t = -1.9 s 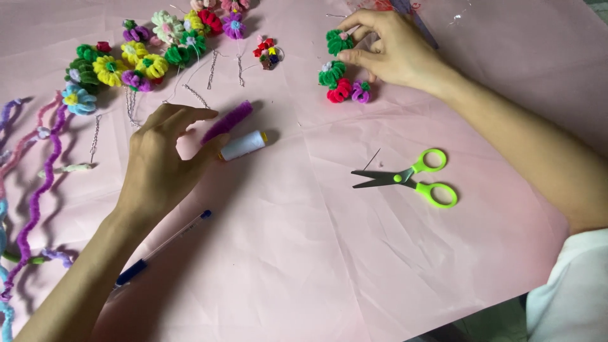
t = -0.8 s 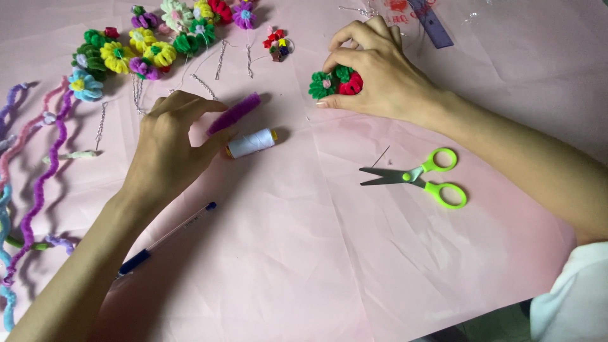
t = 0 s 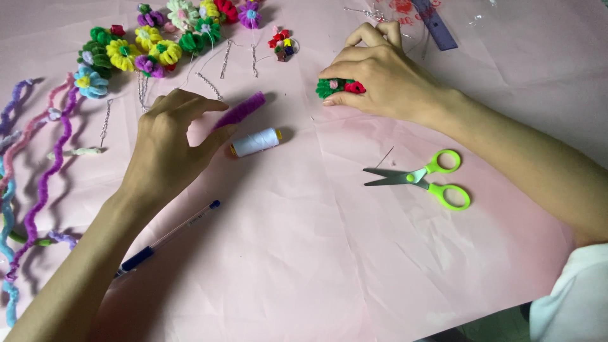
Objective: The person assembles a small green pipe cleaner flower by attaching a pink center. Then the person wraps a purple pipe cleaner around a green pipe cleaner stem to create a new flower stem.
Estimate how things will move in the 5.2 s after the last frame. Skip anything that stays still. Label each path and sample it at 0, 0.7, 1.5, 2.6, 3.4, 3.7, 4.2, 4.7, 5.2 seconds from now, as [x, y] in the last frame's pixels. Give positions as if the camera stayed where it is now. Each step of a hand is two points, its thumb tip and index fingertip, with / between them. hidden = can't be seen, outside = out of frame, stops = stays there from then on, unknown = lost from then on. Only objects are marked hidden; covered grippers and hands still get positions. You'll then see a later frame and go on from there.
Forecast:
coiled purple pipe cleaner: [240, 111] [240, 111] [260, 110] [331, 194] [331, 192] [333, 189] [336, 193] [337, 196] [340, 201]
left hand: [228, 129]/[226, 107] [231, 130]/[232, 109] [249, 118]/[247, 109] [309, 208]/[303, 188] [306, 205]/[313, 181] [298, 208]/[313, 184] [313, 202]/[317, 194] [316, 205]/[333, 188] [316, 203]/[334, 192]
right hand: [325, 103]/[322, 80] [333, 108]/[322, 85] [319, 130]/[314, 94] [344, 206]/[339, 181] [355, 201]/[350, 175] [358, 198]/[352, 174] [350, 206]/[345, 184] [368, 197]/[351, 192] [366, 189]/[352, 199]

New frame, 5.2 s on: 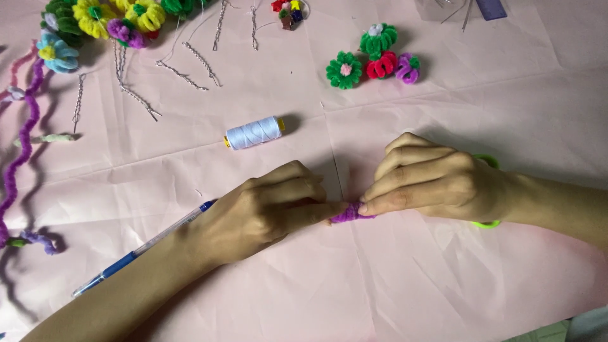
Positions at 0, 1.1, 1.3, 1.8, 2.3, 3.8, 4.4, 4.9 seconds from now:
coiled purple pipe cleaner: [350, 212] [342, 209] [343, 207] [345, 203] [353, 209] [362, 217] [358, 217] [386, 187]
left hand: [321, 215]/[344, 202] [324, 209]/[331, 196] [325, 209]/[337, 200] [338, 207]/[341, 197] [341, 217]/[345, 207] [339, 221]/[350, 211] [341, 222]/[357, 181] [337, 205]/[341, 169]
right hand: [382, 198]/[364, 209] [372, 214]/[353, 211] [372, 212]/[354, 209] [366, 213]/[353, 209] [382, 202]/[367, 208] [368, 222]/[359, 204] [362, 225]/[357, 203] [361, 217]/[356, 169]

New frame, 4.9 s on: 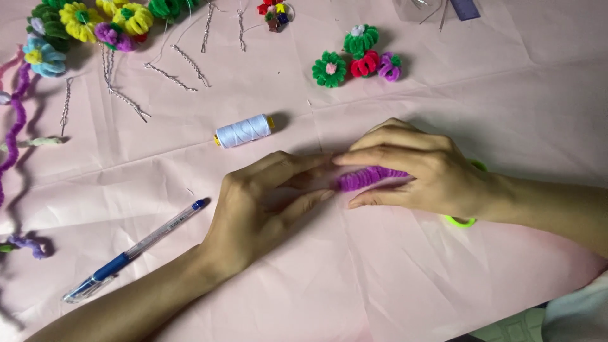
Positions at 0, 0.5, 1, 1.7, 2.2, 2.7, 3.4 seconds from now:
coiled purple pipe cleaner: [371, 177] [352, 181] [339, 187] [333, 188] [331, 187] [332, 182] [336, 185]
left hand: [324, 195]/[327, 161] [333, 199]/[331, 159] [325, 198]/[328, 179] [335, 211]/[326, 172] outside [39, 233]/outside outside
right hand: [349, 207]/[341, 160] [355, 188]/[356, 165] [348, 189]/[346, 173] [347, 191]/[345, 175] [342, 192]/[331, 175] [340, 185]/[329, 170] [341, 186]/[333, 171]

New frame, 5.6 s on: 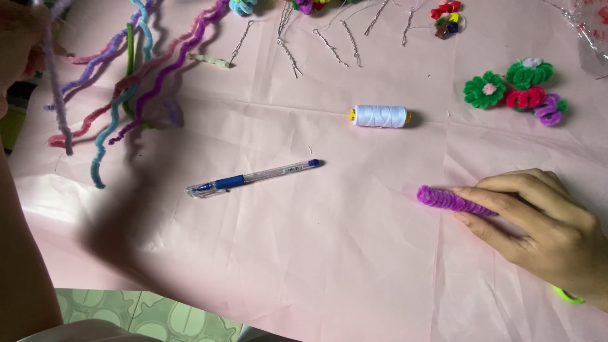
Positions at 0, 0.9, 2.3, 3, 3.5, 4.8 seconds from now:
coiled purple pipe cleaner: [454, 201] [457, 203] [455, 204] [471, 203] [471, 203] [449, 185]
green pipe cleaner stem: [129, 76] [137, 76] hidden [491, 246] [530, 181] [527, 219]
pale lavender pipe cleaner: [49, 52] [101, 23] [101, 23] [101, 23] hidden hidden
left hand: [40, 12]/[58, 38] [138, 59]/[128, 58] [84, 1]/outside [448, 234]/[446, 240] [476, 234]/[503, 184] [438, 196]/[461, 179]
right hand: [460, 208]/[460, 190] [463, 209]/[462, 191] [461, 213]/[462, 192] outside/[575, 167] [594, 185]/[578, 179] [554, 227]/[529, 220]

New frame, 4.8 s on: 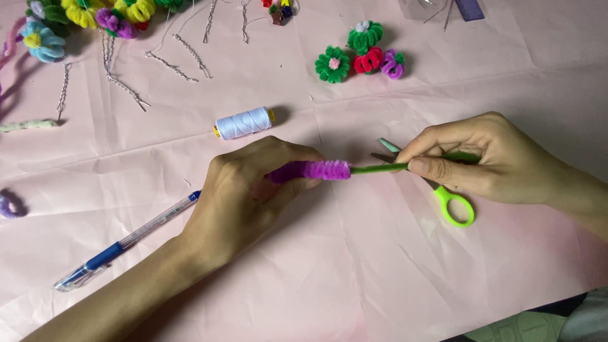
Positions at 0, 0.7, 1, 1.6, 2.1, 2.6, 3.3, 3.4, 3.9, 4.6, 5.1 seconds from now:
coiled purple pipe cleaner: [312, 171] [313, 174] [312, 166] [327, 172] [299, 128] [315, 151] [325, 134] [321, 131] [332, 149] [309, 117] [321, 135]
green pipe cleaner stem: [404, 166] [385, 169] [383, 161] [401, 163] [364, 115] [366, 141] [368, 144] [368, 139] [348, 153] [347, 107] [342, 136]
left hand: [311, 183]/[321, 161] [334, 186]/[340, 167] [333, 182]/[342, 155] [348, 189]/[349, 161] [313, 137]/[291, 85] [331, 172]/[325, 133] [310, 147]/[311, 113] [309, 144]/[307, 114] [329, 166]/[326, 136] [300, 129]/[298, 115] [324, 148]/[316, 126]
right hand: [414, 171]/[397, 170] [395, 170]/[387, 176] [394, 163]/[383, 164] [373, 169]/[375, 176] [383, 137]/[372, 109] [374, 145]/[375, 145] [374, 154]/[370, 146] [373, 154]/[370, 138] [368, 157]/[370, 156] [415, 148]/[379, 94] [375, 142]/[366, 129]

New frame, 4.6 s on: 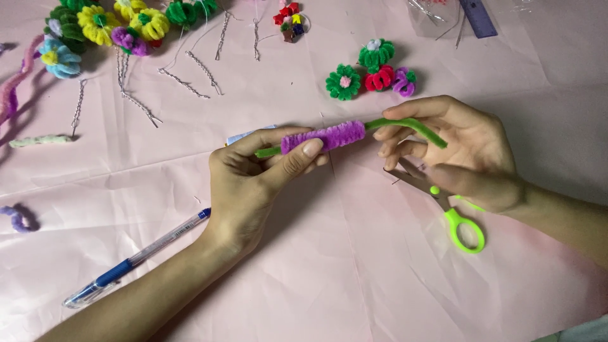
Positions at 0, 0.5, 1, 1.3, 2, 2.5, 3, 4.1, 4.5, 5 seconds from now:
coiled purple pipe cleaner: [323, 138] [334, 157] [363, 149] [362, 164] [361, 154] [373, 163] [359, 230] [358, 209] [355, 173] [362, 170]
green pipe cleaner stem: [361, 128] [355, 156] [377, 149] [376, 160] [370, 152] [383, 158] [370, 223] [387, 194] [368, 162] [374, 161]
left hand: [314, 150]/[311, 135] [337, 170]/[329, 146] [333, 177]/[325, 138] [339, 185]/[345, 159] [307, 151]/[320, 142] [325, 171]/[329, 163] [341, 192]/[334, 202] [334, 180]/[335, 196] [309, 150]/[320, 160] [317, 157]/[323, 160]
right hand: [431, 173]/[393, 115] [388, 163]/[379, 149] [380, 169]/[378, 140] [380, 177]/[373, 153] [404, 141]/[391, 140] [413, 155]/[388, 137] [390, 174]/[370, 196] [358, 223]/[360, 213] [376, 174]/[359, 152] [354, 195]/[351, 159]

